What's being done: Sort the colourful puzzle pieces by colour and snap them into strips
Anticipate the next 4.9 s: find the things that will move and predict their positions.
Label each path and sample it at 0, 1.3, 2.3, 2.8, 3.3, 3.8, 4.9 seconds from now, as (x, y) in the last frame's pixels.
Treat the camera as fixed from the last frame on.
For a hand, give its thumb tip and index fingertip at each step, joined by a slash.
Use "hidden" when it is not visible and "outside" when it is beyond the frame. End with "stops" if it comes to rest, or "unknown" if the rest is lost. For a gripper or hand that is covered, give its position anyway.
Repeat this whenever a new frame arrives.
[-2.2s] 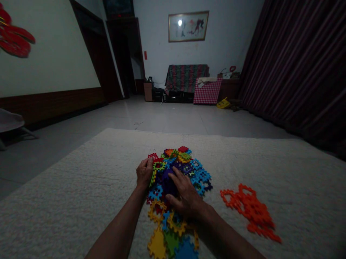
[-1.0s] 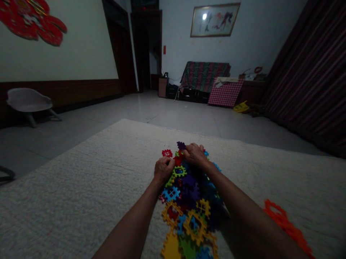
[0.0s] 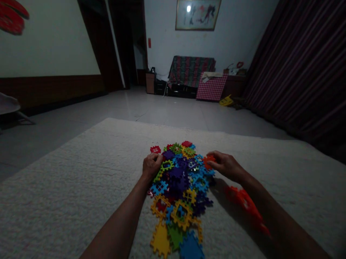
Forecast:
left hand: (161, 156)/(159, 163) (161, 155)/(160, 163) (145, 146)/(150, 147) (146, 145)/(151, 148) (147, 146)/(152, 148) (149, 146)/(154, 148) (141, 144)/(148, 146)
right hand: (208, 161)/(207, 161) (214, 181)/(208, 172) (159, 171)/(155, 162) (166, 160)/(161, 154) (182, 162)/(179, 161) (180, 165)/(177, 163) (177, 163)/(175, 165)

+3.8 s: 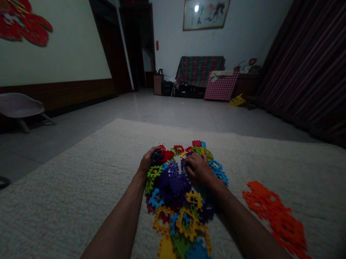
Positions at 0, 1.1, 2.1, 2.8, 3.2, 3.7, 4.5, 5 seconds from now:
pile of mixed-colour puzzle pieces: (181, 193) (183, 192) (182, 194) (185, 184) (183, 181) (187, 174) (179, 176) (180, 181)
left hand: (155, 146)/(161, 148) (148, 144)/(154, 146) (161, 148)/(163, 149) (167, 152)/(168, 151) (165, 179)/(168, 175) (192, 210)/(197, 201) (214, 167)/(212, 159) (219, 179)/(219, 173)
right hand: (187, 167)/(184, 164) (183, 164)/(181, 166) (194, 182)/(184, 177) (196, 221)/(189, 207) (195, 220)/(191, 207) (209, 211)/(206, 197) (223, 203)/(218, 191) (227, 204)/(225, 190)

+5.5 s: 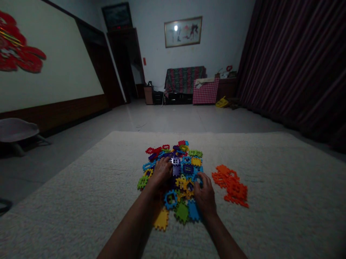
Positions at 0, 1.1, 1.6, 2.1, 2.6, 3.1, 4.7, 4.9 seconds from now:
pile of mixed-colour puzzle pieces: (174, 178) (168, 172) stops
bunch of orange puzzle pieces: (231, 184) (231, 184) (231, 184) (228, 182) (243, 171) (248, 164) (276, 167) (276, 167)
left hand: (171, 168)/(172, 168) (196, 191)/(197, 182) (191, 187)/(193, 185) (219, 175)/(219, 170) (234, 163)/(236, 160) (232, 159)/(236, 155) (226, 161)/(225, 153) (226, 161)/(225, 153)
right hand: (197, 181)/(196, 173) (208, 179)/(205, 172) (210, 183)/(207, 176) (227, 195)/(233, 175) (238, 179)/(237, 164) (249, 165)/(253, 157) (239, 162)/(235, 157) (239, 160)/(235, 157)

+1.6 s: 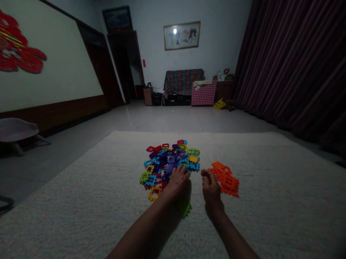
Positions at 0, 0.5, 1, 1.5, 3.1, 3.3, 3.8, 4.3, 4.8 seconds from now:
bunch of orange puzzle pieces: (225, 178) (222, 176) (235, 167) (240, 160) (263, 161) stops
left hand: (189, 180)/(191, 179) (214, 170)/(215, 166) (228, 159)/(230, 157) (226, 156)/(230, 152) (221, 158)/(220, 151) (221, 158)/(220, 150) (221, 158)/(221, 151) stops
right hand: (206, 176)/(203, 171) (221, 187)/(226, 170) (231, 174)/(230, 160) (242, 161)/(245, 154) (233, 159)/(229, 154) (233, 157)/(230, 155) unknown

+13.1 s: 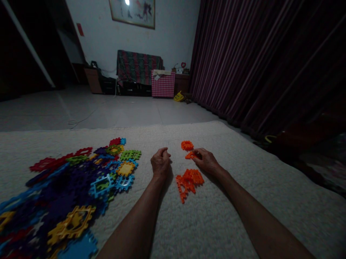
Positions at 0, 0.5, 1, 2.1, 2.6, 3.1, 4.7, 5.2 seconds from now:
orange triangle puzzle piece: (190, 155) (191, 156) (191, 156) (184, 164) stops
orange square puzzle piece: hidden hidden hidden (195, 177) (191, 159) (187, 145) stops
small orange puzzle piece: hidden hidden hidden hidden (195, 180) (195, 180) (202, 167) (204, 164)
right hand: (193, 157)/(191, 152) (198, 184)/(189, 169) (192, 158)/(190, 151) (198, 189)/(194, 178) unknown

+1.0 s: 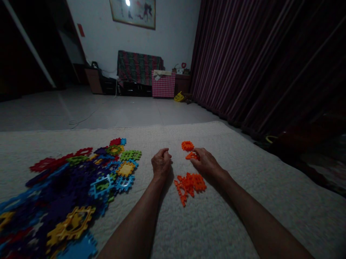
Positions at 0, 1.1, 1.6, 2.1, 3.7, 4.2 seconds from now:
orange triangle puzzle piece: (191, 156) (184, 165) stops
orange square puzzle piece: hidden (196, 178) (191, 159) (187, 145) stops
small orange puzzle piece: hidden hidden (195, 181) (195, 181) (203, 167) (205, 164)
right hand: (192, 159)/(191, 152) (199, 190)/(195, 179) unknown

